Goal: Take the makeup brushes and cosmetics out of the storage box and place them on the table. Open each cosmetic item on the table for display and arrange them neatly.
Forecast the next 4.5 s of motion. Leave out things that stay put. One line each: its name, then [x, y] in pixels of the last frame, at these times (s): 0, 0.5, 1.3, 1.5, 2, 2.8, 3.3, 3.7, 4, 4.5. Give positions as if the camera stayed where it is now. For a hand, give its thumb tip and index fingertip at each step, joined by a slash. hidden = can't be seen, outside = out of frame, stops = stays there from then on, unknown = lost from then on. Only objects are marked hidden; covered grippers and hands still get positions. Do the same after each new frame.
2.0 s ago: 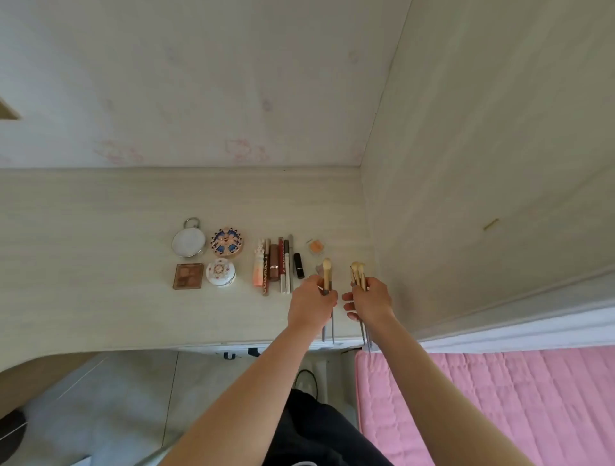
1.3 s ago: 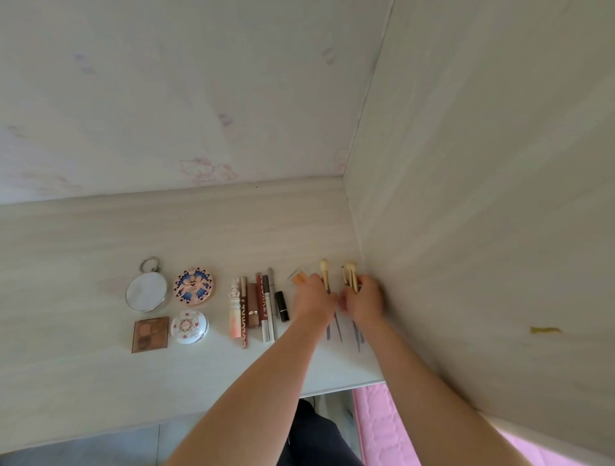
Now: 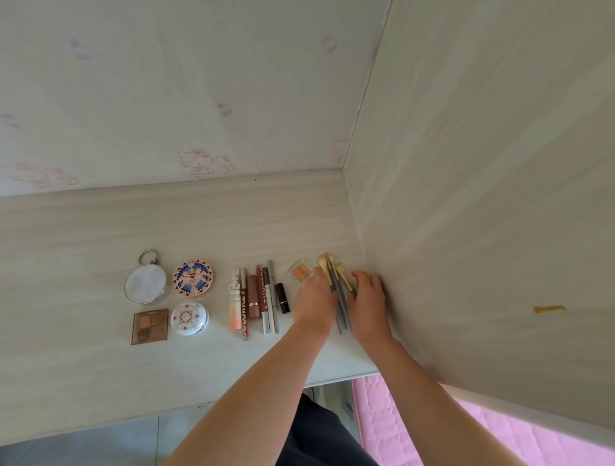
bunch of grey-handled makeup brushes: [349, 288] [344, 278] [328, 289] stops
round silver compact with white lid and ring: [145, 283] [145, 283] [145, 283] [145, 283] [148, 284] [133, 292] [43, 288] outside outside outside
left hand: [325, 286]/[322, 281] [294, 282]/[297, 273] [126, 301]/[132, 300] [116, 299]/[114, 299] [133, 282]/[132, 268] [123, 298]/[116, 289] [20, 297]/[36, 270] outside outside outside
right hand: [357, 291]/[354, 273] [338, 291]/[336, 277] [194, 305]/[191, 291] [158, 292]/[165, 278] [160, 309]/[177, 280] [144, 287]/[150, 277] [76, 286]/[54, 267] outside outside outside

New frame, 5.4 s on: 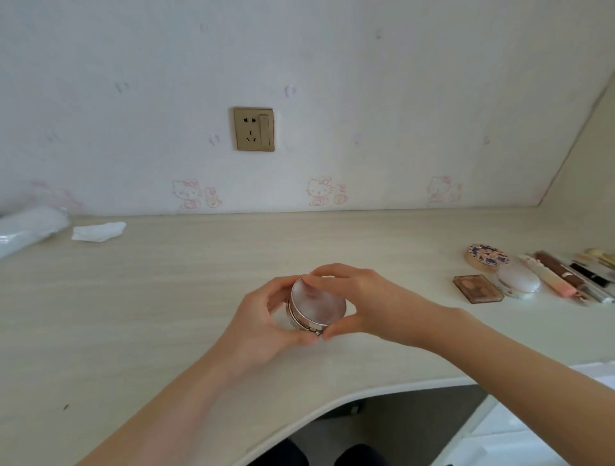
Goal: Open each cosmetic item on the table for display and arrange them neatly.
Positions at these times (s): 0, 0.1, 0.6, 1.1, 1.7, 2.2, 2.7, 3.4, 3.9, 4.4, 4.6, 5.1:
round silver compact with white lid and ring: [316, 305] [315, 308] [298, 288] [282, 300] [283, 305] [281, 306] [282, 304] [282, 303] [277, 283] [263, 247] [261, 239] [260, 236]
left hand: [316, 348]/[310, 283] [317, 350]/[310, 287] [307, 325]/[297, 269] [290, 332]/[284, 272] [284, 331]/[269, 266] [283, 327]/[259, 260] [284, 326]/[255, 261] [283, 325]/[264, 294] [276, 301]/[271, 268] [260, 259]/[257, 238] [259, 251]/[254, 232] [256, 247]/[249, 226]
right hand: [318, 334]/[298, 278] [317, 337]/[297, 285] [303, 301]/[287, 273] [288, 312]/[274, 287] [289, 318]/[277, 291] [293, 291]/[278, 277] [291, 281]/[276, 274] [292, 324]/[295, 287] [286, 297]/[286, 269] [270, 255]/[272, 240] [269, 248]/[270, 233] [267, 245]/[269, 232]

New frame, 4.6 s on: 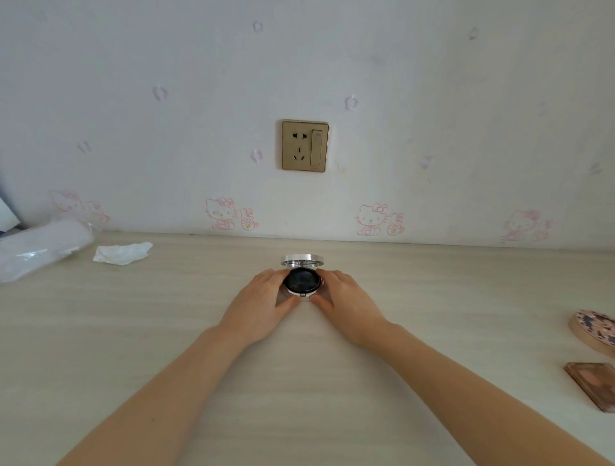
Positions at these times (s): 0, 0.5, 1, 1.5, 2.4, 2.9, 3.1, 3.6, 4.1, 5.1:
round rose-gold compact with blue pattern: [596, 330] [596, 330] [596, 330] [596, 330] [597, 326] [601, 325] [609, 325] outside [541, 314] [387, 366]
left hand: [300, 294]/[294, 269] [297, 288]/[289, 259] [315, 321]/[316, 292] [509, 384]/[508, 344] [599, 323]/[546, 319] [595, 324]/[565, 316] [599, 328]/[576, 311] [614, 298]/[611, 275] [543, 316]/[514, 277] [394, 401]/[367, 344]
right hand: [312, 292]/[313, 271] [310, 287]/[312, 269] [364, 321]/[363, 287] [572, 386]/[558, 341] outside outside outside outside [561, 314]/[551, 294] [385, 421]/[386, 356]

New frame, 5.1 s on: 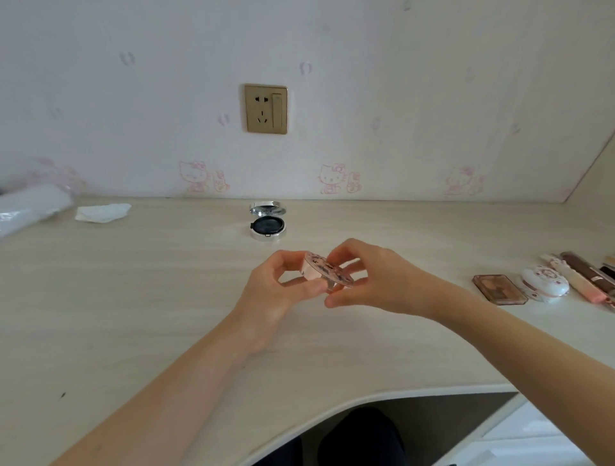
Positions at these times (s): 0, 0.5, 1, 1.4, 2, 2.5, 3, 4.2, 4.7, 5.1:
round rose-gold compact with blue pattern: [327, 271] [330, 277] [327, 287] [325, 292] [323, 288] [324, 288] [324, 288] [313, 228] stops
left hand: [328, 288]/[314, 260] [328, 307]/[318, 259] [329, 312]/[304, 260] [326, 313]/[295, 252] [327, 310]/[291, 254] [328, 310]/[315, 276] [335, 306]/[319, 279] [307, 256]/[299, 248] [303, 250]/[296, 244] [304, 251]/[298, 238]
right hand: [322, 303]/[327, 264] [331, 300]/[317, 259] [327, 294]/[319, 266] [324, 290]/[316, 266] [333, 258]/[321, 259] [334, 255]/[321, 256] [344, 298]/[349, 268] [318, 240]/[317, 226] [318, 238]/[317, 224] [323, 239]/[320, 225]

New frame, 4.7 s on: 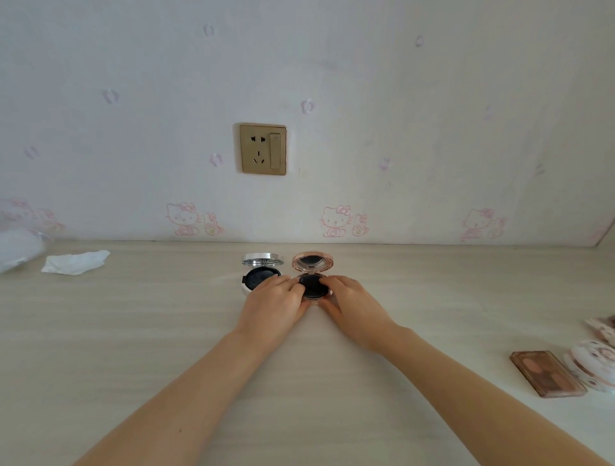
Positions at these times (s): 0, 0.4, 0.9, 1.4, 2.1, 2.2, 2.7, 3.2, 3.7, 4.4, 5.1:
small round white floral compact: [594, 364] [594, 364] [594, 364] [594, 364] [609, 369] outside outside [505, 340] [380, 342] [353, 357] [346, 355]
left hand: [303, 309]/[295, 302] [304, 312]/[297, 296] [391, 343]/[388, 324] [552, 357]/[539, 333] [588, 342]/[574, 373] [600, 344]/[577, 365] outside/[606, 335] [499, 333]/[499, 328] [364, 330]/[377, 329] [334, 339]/[357, 345] [334, 356]/[344, 354]
right hand: [320, 297]/[320, 277] [326, 298]/[322, 279] [443, 330]/[433, 297] [600, 363]/[598, 329] [601, 360]/[614, 359] [607, 370]/outside outside [489, 358]/[497, 301] [372, 366]/[371, 300] [353, 390]/[329, 321] [349, 365]/[332, 321]

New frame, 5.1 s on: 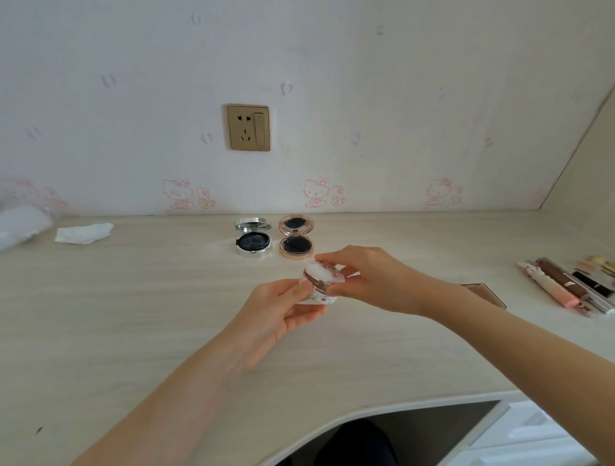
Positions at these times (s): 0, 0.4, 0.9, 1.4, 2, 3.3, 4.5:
small round white floral compact: [321, 283] [319, 299] [314, 305] [315, 302] [314, 301] [348, 256] [340, 237]
left hand: [312, 282]/[321, 284] [317, 312]/[317, 291] [320, 322]/[311, 296] [319, 318]/[287, 270] [315, 318]/[290, 274] [348, 287]/[338, 270] [341, 261]/[330, 237]
right hand: [323, 289]/[310, 260] [317, 299]/[309, 287] [319, 300]/[306, 286] [321, 281]/[308, 266] [321, 279]/[315, 256] [350, 268]/[362, 234] [346, 249]/[351, 234]

